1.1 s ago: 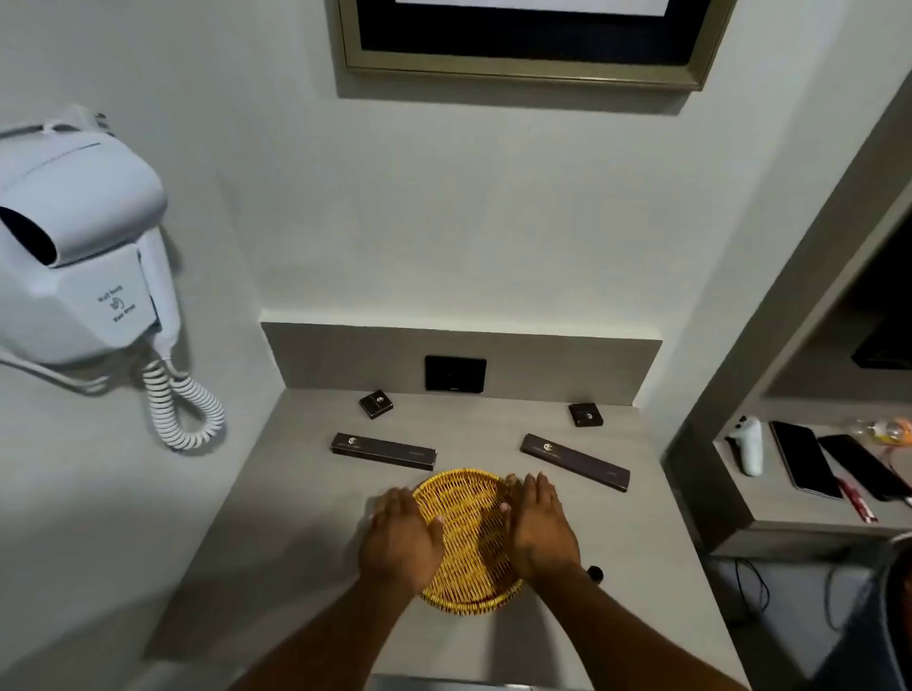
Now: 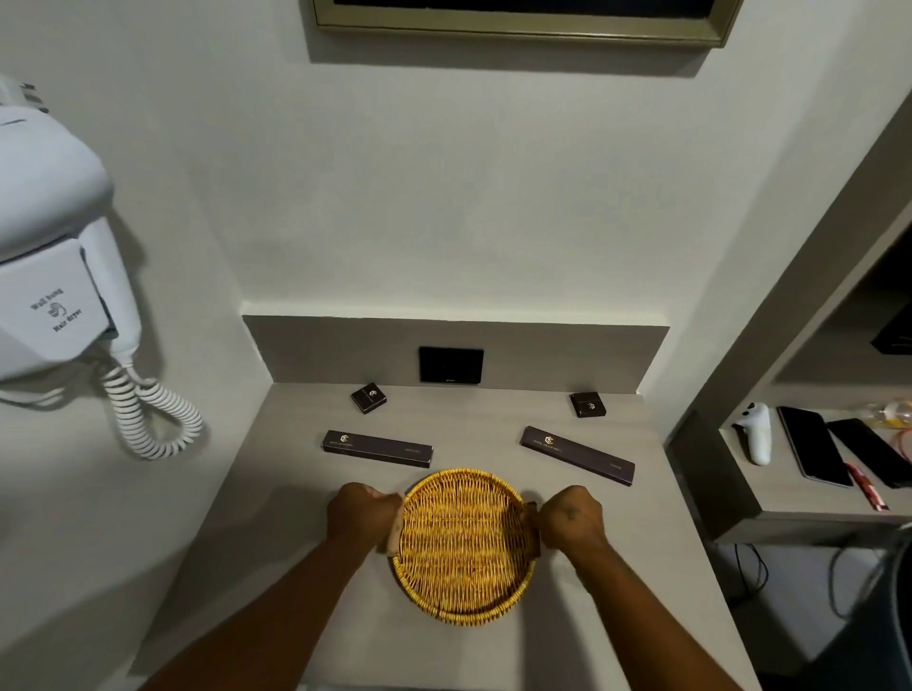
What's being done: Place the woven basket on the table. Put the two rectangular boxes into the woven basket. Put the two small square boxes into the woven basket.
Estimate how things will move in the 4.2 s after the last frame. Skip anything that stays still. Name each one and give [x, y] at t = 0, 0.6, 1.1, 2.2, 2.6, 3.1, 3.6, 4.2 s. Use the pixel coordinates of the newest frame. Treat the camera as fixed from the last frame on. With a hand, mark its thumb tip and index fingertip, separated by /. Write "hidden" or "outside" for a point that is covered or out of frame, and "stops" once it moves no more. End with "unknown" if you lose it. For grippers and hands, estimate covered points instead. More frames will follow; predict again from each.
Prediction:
long dark rectangular box: [378, 447] [376, 450] [377, 453] [424, 520] [421, 513] [426, 517] stops
long dark rectangular box: [577, 454] [573, 452] [568, 453] [498, 512] [497, 512] [497, 513] [497, 524] [497, 524]
left hand: [397, 492]/[387, 508] [341, 449]/[353, 430] [342, 456]/[350, 451] [436, 549]/[418, 526] [434, 550]/[419, 524] [451, 535]/[425, 522] [377, 418]/[366, 407] [376, 405]/[372, 401]
right hand: [532, 508]/[548, 523] [594, 475]/[605, 459] [597, 478]/[602, 457] [489, 532]/[488, 526] [487, 540]/[485, 530] [492, 517]/[493, 514] [576, 417]/[582, 414] [569, 398]/[581, 401]

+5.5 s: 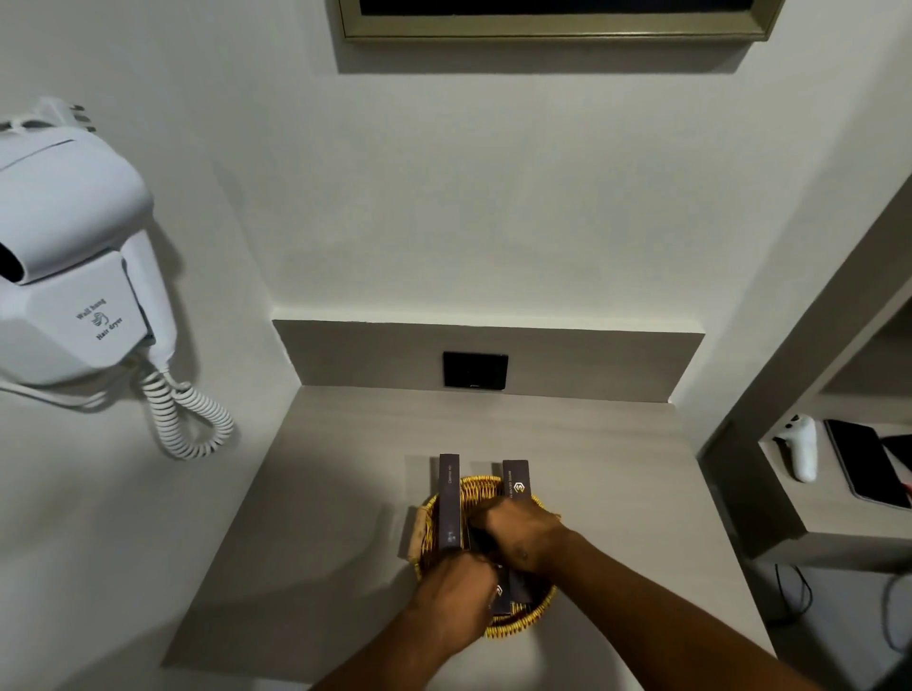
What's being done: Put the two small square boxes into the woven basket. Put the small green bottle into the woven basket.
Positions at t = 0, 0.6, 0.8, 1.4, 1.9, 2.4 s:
small green bottle with black cap: [621, 598] [621, 598] [621, 598] [555, 509] [505, 442] hidden
left hand: [479, 598]/[482, 598] [496, 605]/[488, 593] [463, 509]/[463, 499] [399, 551]/[389, 516] [398, 547]/[390, 512] [398, 545]/[390, 509]
right hand: [490, 538]/[478, 532] [488, 536]/[482, 534] [519, 497]/[511, 477] [623, 608]/[619, 591] [505, 459]/[498, 439] [491, 497]/[484, 490]

